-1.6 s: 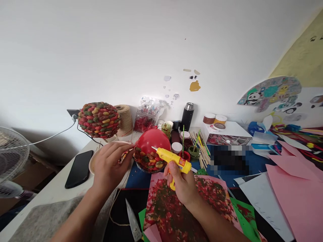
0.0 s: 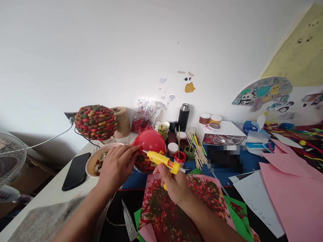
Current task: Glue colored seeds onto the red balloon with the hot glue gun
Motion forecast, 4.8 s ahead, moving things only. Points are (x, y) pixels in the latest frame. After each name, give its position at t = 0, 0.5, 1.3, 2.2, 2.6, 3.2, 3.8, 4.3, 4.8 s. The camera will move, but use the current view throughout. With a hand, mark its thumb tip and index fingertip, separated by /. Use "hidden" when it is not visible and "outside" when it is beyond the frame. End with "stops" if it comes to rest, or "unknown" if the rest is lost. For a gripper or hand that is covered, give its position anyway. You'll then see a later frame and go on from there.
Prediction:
yellow hot glue gun: (163, 161) (162, 162) (162, 167) (158, 170) (156, 171) (152, 175) (153, 173) (162, 163) (165, 162)
small dark painted seed: hidden hidden hidden hidden hidden hidden hidden (130, 150) (141, 162)
left hand: (136, 152)/(140, 149) (136, 154)/(139, 152) (101, 145)/(104, 146) (121, 151)/(123, 153) (121, 152)/(121, 155) (121, 150)/(120, 152) (123, 146)/(125, 144) (131, 150)/(130, 149) (141, 164)/(138, 160)
right hand: (160, 163)/(153, 175) (158, 164)/(152, 175) (158, 171)/(151, 179) (153, 175)/(147, 182) (152, 177)/(149, 187) (146, 183)/(146, 190) (148, 179)/(148, 187) (154, 167)/(152, 176) (153, 166)/(152, 172)

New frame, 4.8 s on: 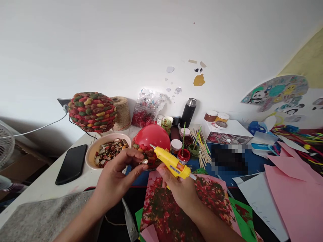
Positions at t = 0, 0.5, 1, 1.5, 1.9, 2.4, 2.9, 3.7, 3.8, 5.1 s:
yellow hot glue gun: (172, 163) (174, 164) (170, 167) (163, 172) (163, 173) (171, 168) (168, 169) (182, 159) (183, 159) (167, 173)
small dark painted seed: (145, 161) (158, 174) hidden hidden hidden (156, 178) hidden hidden hidden (135, 157)
left hand: (146, 164)/(142, 159) (159, 176)/(153, 174) (157, 173)/(152, 175) (151, 174)/(152, 177) (153, 173)/(149, 177) (160, 182)/(158, 184) (157, 180)/(153, 175) (162, 202)/(168, 168) (163, 207)/(170, 171) (136, 159)/(133, 155)
right hand: (160, 167)/(157, 172) (160, 165)/(159, 171) (158, 167)/(161, 175) (158, 171)/(161, 179) (157, 171)/(160, 182) (160, 168)/(163, 178) (157, 172)/(156, 178) (189, 160)/(160, 165) (189, 160)/(159, 165) (164, 179)/(151, 183)

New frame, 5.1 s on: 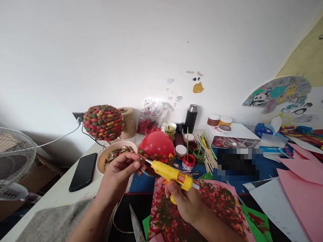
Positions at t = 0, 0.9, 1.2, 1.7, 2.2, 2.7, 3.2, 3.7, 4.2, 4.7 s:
left hand: (142, 161)/(139, 159) (142, 164)/(142, 157) (143, 163)/(142, 157) (144, 164)/(142, 160) stops
right hand: (168, 180)/(157, 186) (165, 181)/(157, 188) (165, 181)/(158, 189) (165, 180)/(163, 193) (165, 178)/(159, 188) (166, 176)/(159, 187) (165, 176)/(161, 188) (165, 177)/(161, 190) (165, 176)/(164, 190) (165, 177)/(165, 191)

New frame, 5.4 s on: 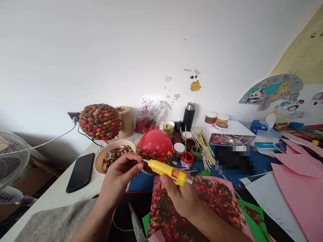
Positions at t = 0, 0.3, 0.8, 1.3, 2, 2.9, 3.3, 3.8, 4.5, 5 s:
yellow hot glue gun: (167, 171) (166, 171) (166, 172) (166, 171) (166, 171) (164, 173) (165, 172) (181, 159) (183, 158) (180, 159)
small dark painted seed: (142, 161) (141, 161) (141, 161) (140, 162) (140, 161) (139, 160) (111, 150) (114, 151) hidden hidden
left hand: (144, 163)/(140, 160) (142, 163)/(140, 159) (142, 163)/(139, 159) (141, 163)/(138, 159) (140, 163)/(136, 159) (140, 162)/(136, 158) (112, 150)/(104, 149) (117, 151)/(110, 148) (151, 148)/(154, 150) (154, 149)/(153, 151)
right hand: (163, 173)/(164, 188) (162, 173)/(163, 187) (161, 173)/(161, 185) (162, 174)/(162, 186) (161, 173)/(162, 190) (158, 174)/(160, 187) (161, 174)/(161, 188) (180, 159)/(169, 173) (182, 158)/(168, 171) (179, 160)/(165, 171)

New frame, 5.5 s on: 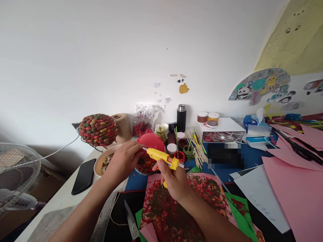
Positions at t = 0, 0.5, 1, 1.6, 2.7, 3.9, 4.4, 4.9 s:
yellow hot glue gun: (163, 158) (163, 158) (161, 167) (154, 173) (158, 170) (165, 160) (164, 158) (167, 157)
left hand: (142, 150)/(145, 151) (132, 148)/(136, 147) (119, 151)/(121, 153) (127, 158)/(126, 161) (142, 172)/(143, 173) (144, 184)/(147, 181) (148, 188)/(150, 185) (154, 195)/(161, 193)
right hand: (159, 159)/(151, 171) (159, 159)/(152, 170) (153, 169)/(150, 179) (147, 175)/(148, 187) (146, 172)/(148, 183) (158, 161)/(150, 168) (160, 159)/(150, 164) (162, 156)/(154, 163)

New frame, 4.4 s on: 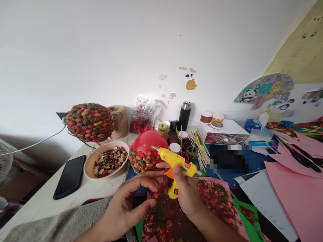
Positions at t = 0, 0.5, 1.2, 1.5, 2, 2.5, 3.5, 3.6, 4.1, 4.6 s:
yellow hot glue gun: (177, 163) (178, 160) (165, 179) (165, 177) stops
left hand: (157, 198)/(158, 194) (160, 204)/(170, 202) (138, 168)/(138, 164) (135, 165)/(136, 161) (137, 165)/(136, 162) (137, 166)/(136, 162) (135, 165)/(135, 161) (136, 164)/(135, 161) (134, 163)/(134, 160) (133, 163)/(133, 159)
right hand: (174, 164)/(157, 168) (175, 160)/(161, 166) (159, 188)/(150, 192) (159, 183)/(156, 196) (158, 183)/(160, 197) (158, 182)/(163, 198) (156, 180)/(160, 196) stops

